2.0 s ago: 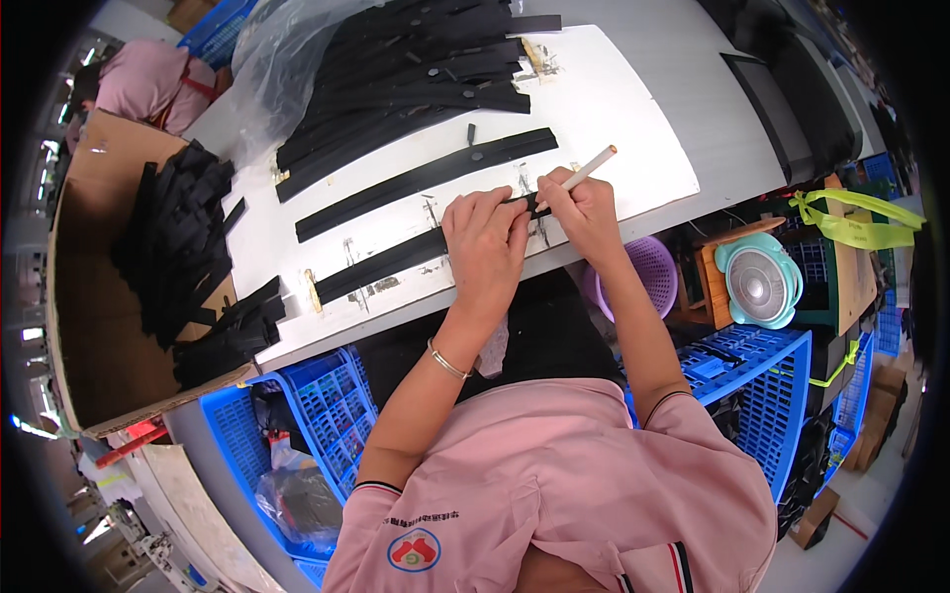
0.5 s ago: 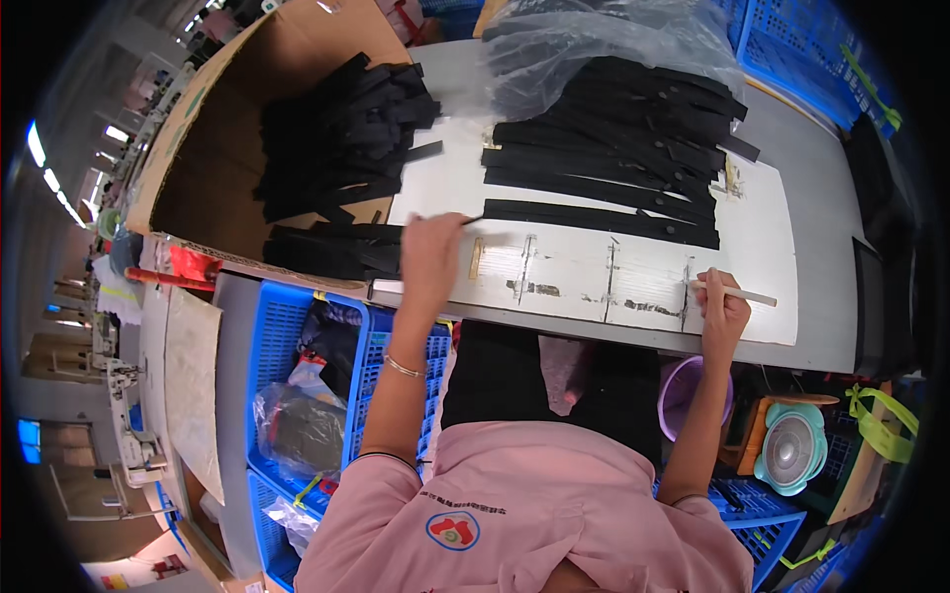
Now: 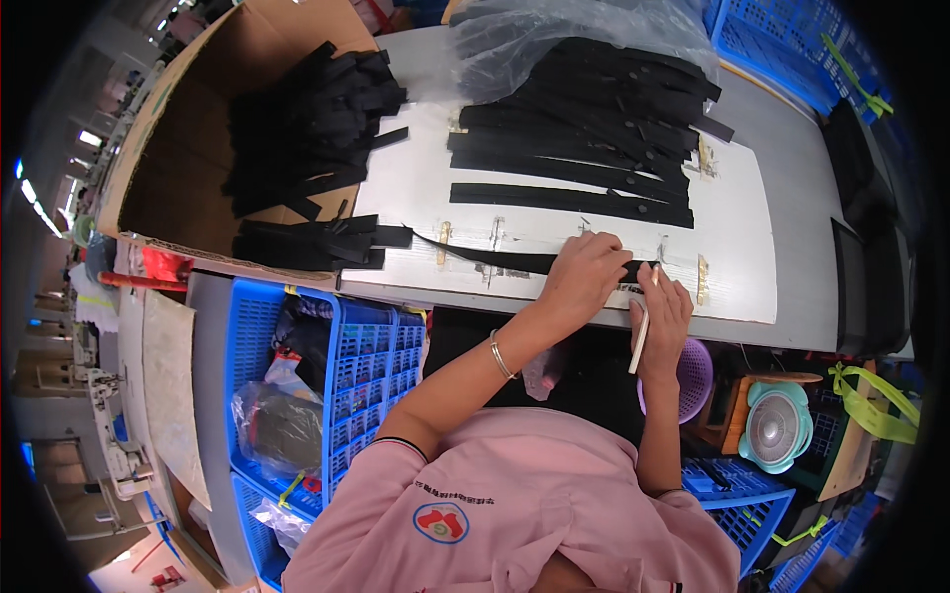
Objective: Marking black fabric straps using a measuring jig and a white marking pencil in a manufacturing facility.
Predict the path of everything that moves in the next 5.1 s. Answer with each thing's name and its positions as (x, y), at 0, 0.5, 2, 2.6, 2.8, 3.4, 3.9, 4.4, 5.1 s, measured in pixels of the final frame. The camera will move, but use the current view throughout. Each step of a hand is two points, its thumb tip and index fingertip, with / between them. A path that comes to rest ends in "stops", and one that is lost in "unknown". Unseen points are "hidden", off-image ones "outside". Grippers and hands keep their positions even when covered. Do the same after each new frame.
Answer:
white marking pencil: (644, 322) (683, 335) (547, 243) (599, 254) (637, 256) (628, 256) (621, 262) (635, 268) (698, 270)
black zipper strap: (527, 262) (572, 261) stops
left hand: (622, 275)/(626, 260) (515, 284)/(503, 246) (507, 293)/(486, 252) (505, 293)/(483, 255) (505, 293)/(483, 254) (567, 289)/(569, 266) (562, 288)/(568, 265) (560, 288)/(564, 266) (642, 286)/(645, 273)
right hand: (639, 301)/(646, 274) (681, 306)/(686, 284) (510, 245)/(510, 251) (559, 247)/(553, 256) (605, 243)/(598, 251) (596, 244)/(593, 251) (587, 258)/(588, 270) (600, 263)/(595, 273) (672, 256)/(662, 264)

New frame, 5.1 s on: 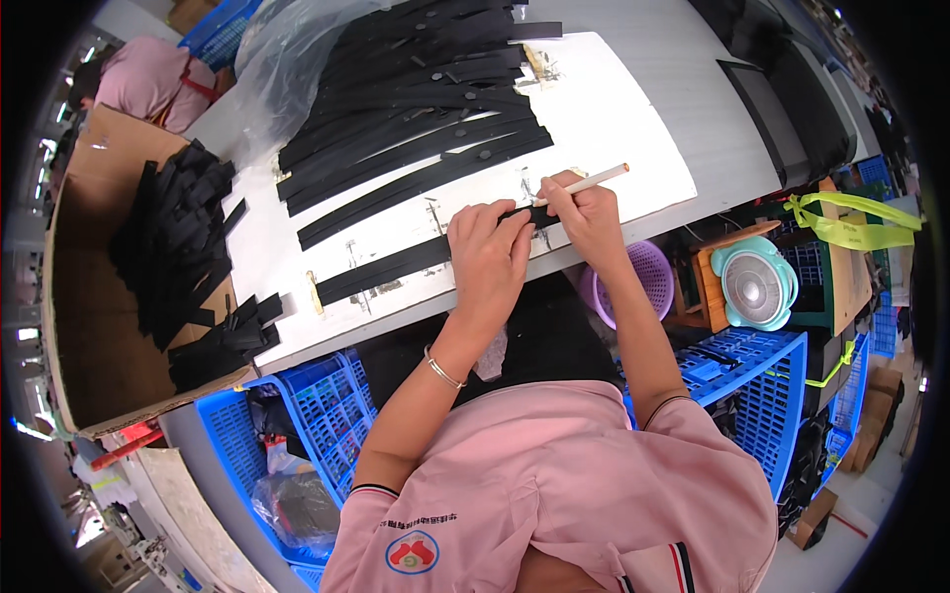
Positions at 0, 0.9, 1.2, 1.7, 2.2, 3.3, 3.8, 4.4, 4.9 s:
white marking pencil: (582, 184) (584, 188) (618, 187) (607, 182) (613, 188) (622, 250) (439, 242) (412, 245) (412, 253)
black zipper strap: (438, 249) (438, 249) (442, 224) (421, 186) stops
black zipper strap: hidden hidden hidden hidden (323, 291) (452, 242) (439, 247) stops
left hand: (528, 231)/(524, 216) (527, 235)/(525, 215) (504, 240)/(488, 205) (317, 308)/(299, 266) (420, 241)/(416, 222) (400, 307)/(358, 276) (409, 307)/(360, 276) stops
right hand: (546, 183)/(541, 196) (553, 198)/(550, 213) (582, 179)/(571, 195) (573, 174)/(563, 189) (573, 171)/(558, 162) (603, 221)/(593, 192) (392, 251)/(387, 249) (375, 258)/(379, 259) (378, 272)/(385, 280)

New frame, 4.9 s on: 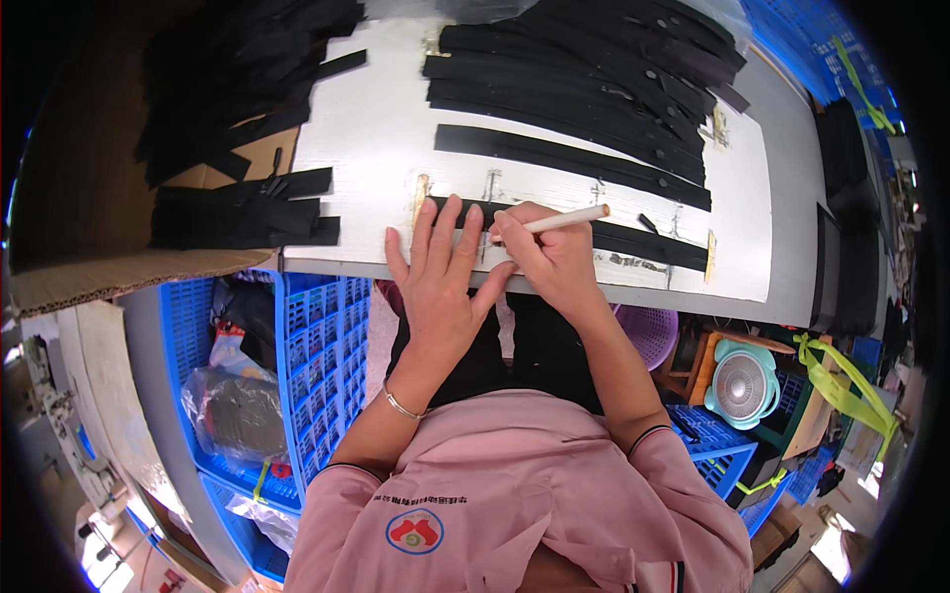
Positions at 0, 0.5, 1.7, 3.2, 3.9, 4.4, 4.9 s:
white marking pencil: (554, 221) (651, 234) (724, 256) (746, 253) (760, 261) (673, 274) (595, 159)
black zipper strap: (576, 233) (576, 233) (576, 233) (576, 233) (576, 233) (573, 219) (563, 158)
left hand: (504, 269)/(479, 211) (507, 269)/(481, 208) (568, 281)/(570, 238) (322, 310)/(315, 303) (285, 338)/(262, 346) (275, 342)/(254, 352) (272, 349)/(244, 357)
right hand: (508, 220)/(503, 230) (617, 212)/(600, 218) (698, 234)/(681, 241) (735, 228)/(714, 227) (747, 233)/(731, 217) (655, 254)/(663, 221) (590, 154)/(573, 108)

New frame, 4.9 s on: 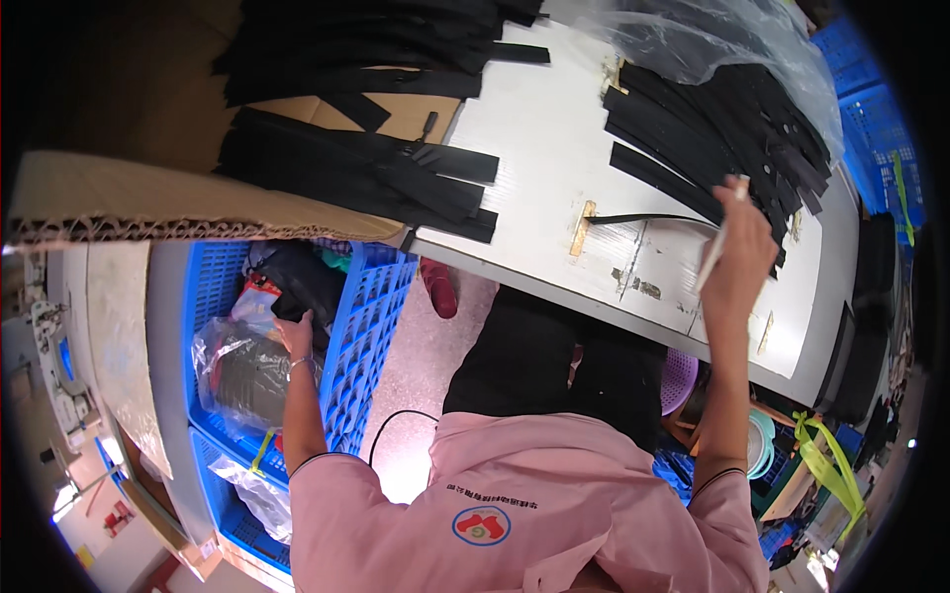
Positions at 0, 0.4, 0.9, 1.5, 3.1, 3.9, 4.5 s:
white marking pencil: (721, 236) (468, 222) (597, 251) (749, 317) (733, 308) (684, 274) (686, 284)
black zipper strap: (683, 219) (714, 234) stops
black zipper strap: hidden (401, 176) (454, 182) (654, 216) (677, 283) stops
left hand: (306, 312)/(273, 313) (349, 308)/(338, 294) (537, 268)/(538, 224) (608, 216)/(614, 176) (606, 310)/(606, 249) stops
right hand: (715, 229)/(720, 188) (440, 214)/(437, 187) (566, 226)/(567, 214) (746, 292)/(748, 284) (709, 278)/(693, 264) (654, 248)/(643, 253) (655, 269)/(640, 278)

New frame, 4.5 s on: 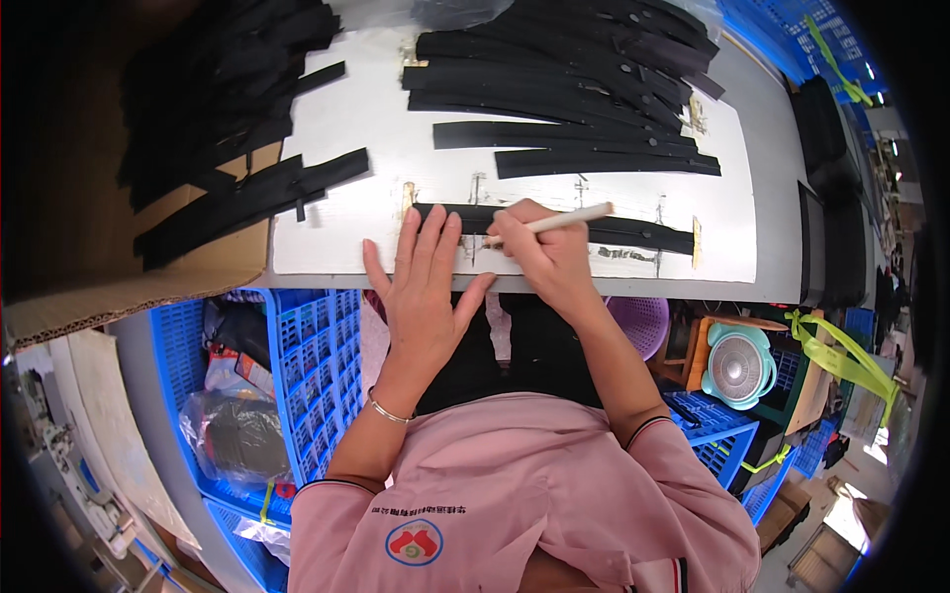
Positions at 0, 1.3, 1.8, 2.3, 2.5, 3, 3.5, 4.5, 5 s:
white marking pencil: (551, 222) (634, 228) (679, 244) (706, 241) (699, 238) (716, 239) (719, 236) (693, 249) (704, 252)
left hand: (485, 278)/(455, 220) (561, 290)/(555, 232) (554, 287)/(552, 233) (601, 270)/(602, 230) (641, 251)/(646, 228) (649, 248)/(646, 238) (650, 245)/(645, 233) (637, 243)/(639, 232) (633, 246)/(645, 205)
right hand: (505, 220)/(498, 234) (598, 217)/(587, 230) (647, 227)/(629, 237) (682, 221)/(665, 228) (675, 219)/(659, 225) (702, 214)/(683, 209) (697, 212)/(694, 200) (664, 242)/(657, 248) (673, 242)/(663, 249)

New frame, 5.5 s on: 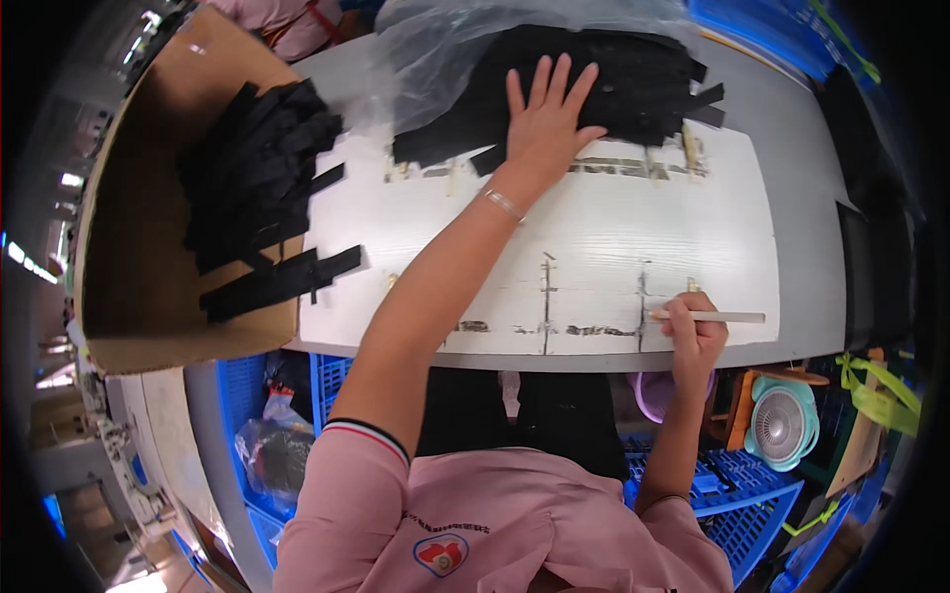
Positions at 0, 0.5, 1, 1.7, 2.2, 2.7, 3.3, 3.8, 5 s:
white marking pencil: (710, 316) (713, 310) (710, 309) (677, 363) (685, 366) (609, 328) (514, 293) (510, 299) (613, 298)
black zipper strap: (572, 126) (534, 177) stops
black zipper strap: (285, 282) (285, 282) (351, 300) (554, 296) (539, 302) stops
pile of black zipper straps: (579, 92) (555, 115) stops
left hand: (608, 140)/(595, 74) (467, 249)/(449, 190) (442, 265)/(449, 246) (548, 307)/(556, 274) (468, 338)/(448, 296) (475, 341)/(452, 298) (482, 341)/(449, 295) unknown
right hand: (676, 302)/(668, 312) (682, 295)/(674, 303) (676, 287)/(668, 283) (670, 334)/(683, 307) (686, 332)/(690, 308) (567, 305)/(560, 293) (470, 287)/(473, 284) (469, 300)/(471, 304) (574, 282)/(565, 288)

